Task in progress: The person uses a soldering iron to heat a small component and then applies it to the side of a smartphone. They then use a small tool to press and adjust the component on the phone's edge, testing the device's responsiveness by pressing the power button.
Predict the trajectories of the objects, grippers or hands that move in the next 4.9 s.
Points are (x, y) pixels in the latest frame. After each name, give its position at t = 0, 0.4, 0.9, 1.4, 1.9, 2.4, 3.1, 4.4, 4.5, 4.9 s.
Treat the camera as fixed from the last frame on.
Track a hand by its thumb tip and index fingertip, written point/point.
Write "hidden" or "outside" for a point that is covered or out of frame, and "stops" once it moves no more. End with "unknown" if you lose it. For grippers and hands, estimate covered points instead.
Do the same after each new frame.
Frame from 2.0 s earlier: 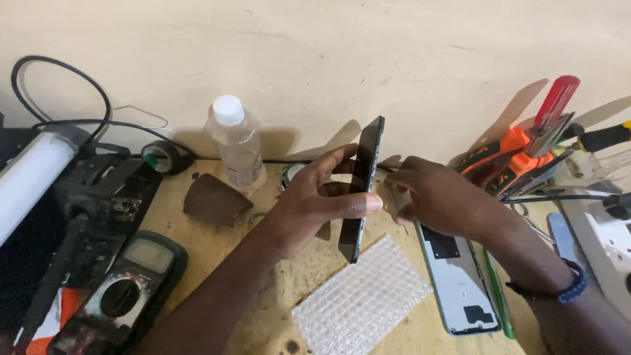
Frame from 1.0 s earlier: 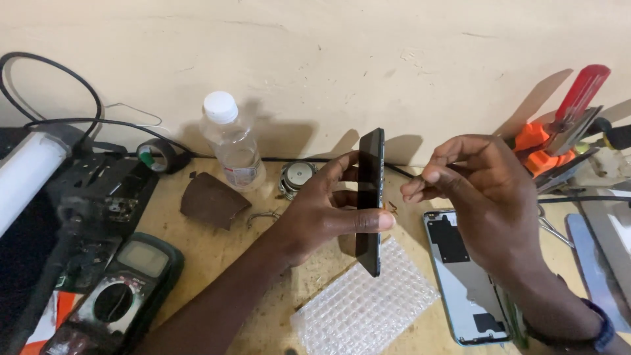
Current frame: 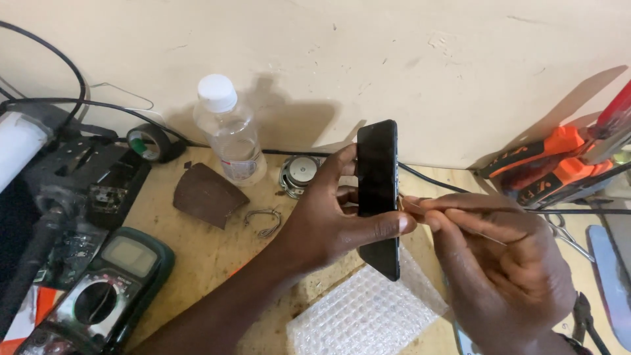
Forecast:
right hand: (430, 215)/(454, 215) (431, 213)/(451, 216) (428, 209)/(444, 214) (425, 214)/(434, 212) (427, 217)/(438, 215) (426, 214)/(437, 214) (426, 217)/(425, 213) (428, 215)/(424, 213) (428, 214)/(422, 211) (431, 218)/(427, 213)

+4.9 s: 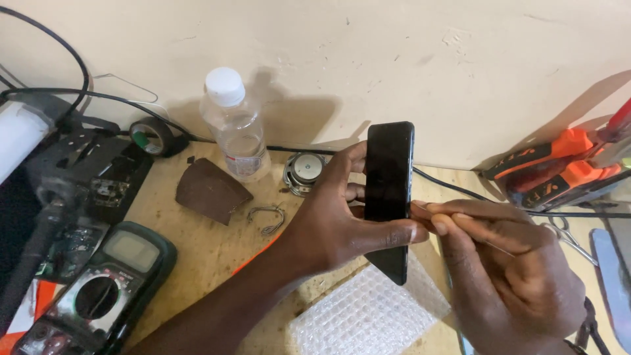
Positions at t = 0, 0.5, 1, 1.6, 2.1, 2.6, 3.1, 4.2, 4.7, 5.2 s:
right hand: (442, 218)/(436, 213) (443, 224)/(434, 211) (443, 222)/(435, 210) (443, 221)/(448, 217) (442, 221)/(448, 217) (443, 223)/(444, 215) (444, 223)/(436, 213) (441, 227)/(458, 227) (444, 223)/(456, 222) (441, 225)/(461, 228)

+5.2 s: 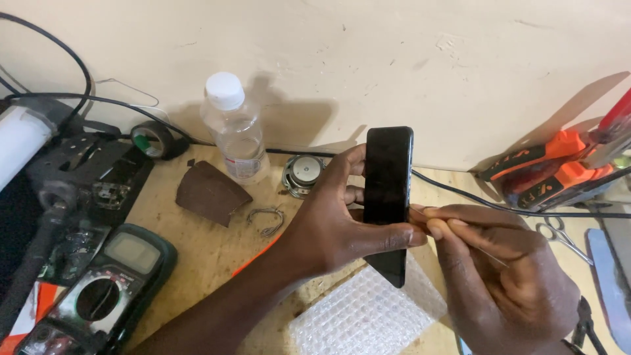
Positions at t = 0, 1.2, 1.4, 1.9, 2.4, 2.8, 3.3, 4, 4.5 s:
right hand: (436, 224)/(455, 227) (441, 229)/(451, 225) (441, 228)/(447, 225) (438, 228)/(451, 230) (440, 229)/(449, 228) (439, 228)/(449, 230) (441, 229)/(448, 227) (440, 232)/(452, 230) (444, 228)/(431, 216)

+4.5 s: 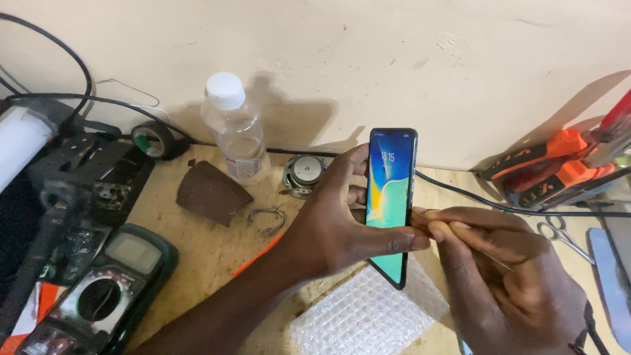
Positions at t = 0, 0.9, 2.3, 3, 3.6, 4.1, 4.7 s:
black smartphone: (390, 207) (384, 201) (391, 206) (401, 215) (401, 218) (412, 235) (407, 227)
thin metal pin tool: (472, 248) (459, 201) hidden hidden hidden hidden hidden
left hand: (420, 240)/(375, 147) (414, 232)/(389, 149) (421, 247)/(397, 150) (413, 272)/(403, 135) (429, 270)/(414, 147) (449, 274)/(433, 179) (442, 260)/(425, 181)
right hand: (443, 228)/(430, 216) (467, 182)/(461, 196) (395, 275)/(383, 218) (407, 275)/(407, 231) (465, 207)/(462, 194) (438, 225)/(443, 219) (448, 219)/(440, 210)

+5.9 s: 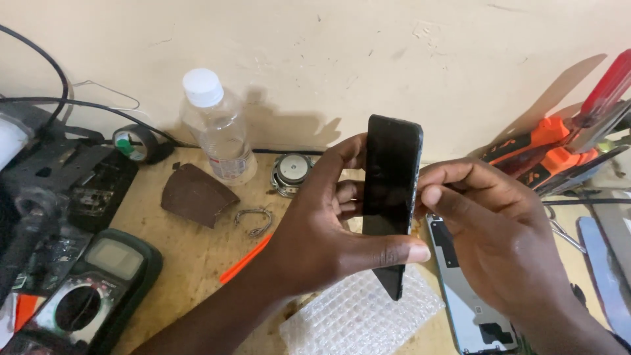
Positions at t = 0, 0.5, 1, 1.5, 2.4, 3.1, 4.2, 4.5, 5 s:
black smartphone: (390, 205) (398, 201) (405, 201) (406, 202) (377, 231) (353, 210) (365, 269) (359, 259) (367, 267)
light blue phone back cover: (463, 294) (463, 294) (463, 294) (463, 294) (463, 294) (372, 306) (358, 312) (376, 297) (388, 296)
left hand: (420, 252)/(394, 144) (419, 266)/(390, 138) (421, 277)/(395, 139) (419, 281)/(395, 139) (401, 253)/(398, 190) (367, 253)/(373, 155) (381, 321)/(388, 222) (370, 314)/(370, 201) (372, 317)/(388, 207)
right hand: (432, 192)/(425, 190) (435, 197)/(432, 191) (445, 197)/(433, 184) (446, 199)/(436, 184) (493, 228)/(471, 212) (436, 269)/(434, 266) (422, 297)/(413, 290) (422, 307)/(421, 299) (410, 303)/(399, 278)

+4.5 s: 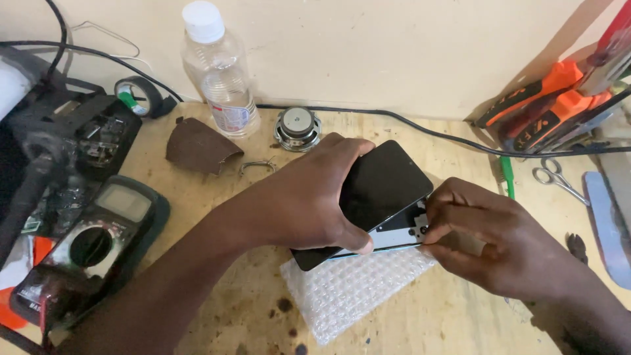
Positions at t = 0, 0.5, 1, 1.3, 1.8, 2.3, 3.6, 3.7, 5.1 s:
black smartphone: (363, 204) (372, 205) (361, 202) (360, 201) (367, 196) (363, 192) (374, 194) (375, 194) (368, 204)
light blue phone back cover: (380, 240) (391, 234) (376, 234) (375, 236) (373, 237) (366, 231) (358, 245) (359, 244) (366, 245)
left hand: (373, 252)/(375, 150) (376, 242)/(393, 152) (364, 245)/(371, 149) (365, 242)/(367, 145) (366, 239)/(379, 148) (354, 232)/(368, 141) (375, 232)/(378, 138) (376, 232)/(376, 140) (361, 237)/(380, 160)
right hand: (424, 250)/(423, 243) (413, 244)/(403, 221) (392, 255)/(386, 225) (390, 256)/(375, 227) (389, 257)/(375, 231) (396, 247)/(394, 242) (404, 240)/(389, 226) (402, 238)/(394, 219) (393, 254)/(382, 241)

